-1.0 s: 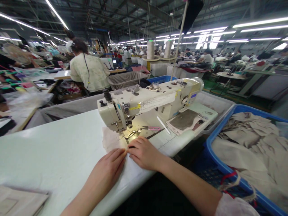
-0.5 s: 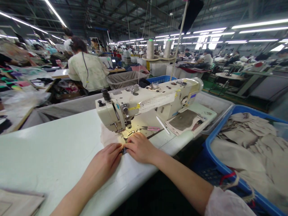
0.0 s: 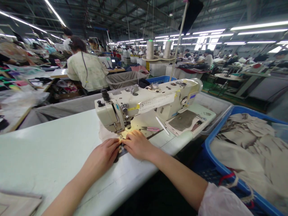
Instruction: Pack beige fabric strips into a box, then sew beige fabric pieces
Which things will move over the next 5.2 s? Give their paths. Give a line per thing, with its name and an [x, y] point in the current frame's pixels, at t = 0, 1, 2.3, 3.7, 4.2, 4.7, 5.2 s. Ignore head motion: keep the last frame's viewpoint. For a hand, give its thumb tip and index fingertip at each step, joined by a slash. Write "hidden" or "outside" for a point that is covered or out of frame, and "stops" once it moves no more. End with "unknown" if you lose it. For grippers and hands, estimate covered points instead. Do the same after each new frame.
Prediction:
beige fabric piece: [107, 135] [105, 132] [97, 143] outside hidden hidden hidden
beige fabric pieces with patch: [194, 123] [194, 123] [194, 123] [194, 123] [194, 123] [194, 123] [183, 118]
gray-brown template sheet: [181, 121] [181, 121] [181, 121] [181, 121] [181, 121] [186, 114] [206, 102]
left hand: [120, 148]/[122, 145] [119, 145]/[121, 139] [110, 155]/[110, 149] outside unknown
right hand: [124, 147]/[123, 143] [125, 149]/[125, 146] [126, 150]/[124, 149] [126, 157]/[125, 158] [168, 134]/[163, 130] [186, 121]/[184, 122] [218, 99]/[220, 102]

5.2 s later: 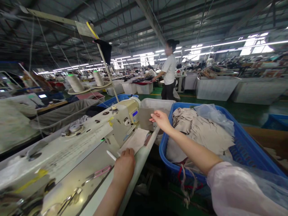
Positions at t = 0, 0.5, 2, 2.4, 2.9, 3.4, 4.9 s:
beige fabric pieces with patch: [135, 141] [135, 148] outside outside outside outside outside
gray-brown template sheet: [146, 118] [142, 126] [138, 143] stops
left hand: [129, 158]/[132, 154] [123, 157]/[125, 147] outside outside outside outside outside
right hand: [150, 115]/[152, 117] [149, 128]/[146, 127] outside outside outside outside outside

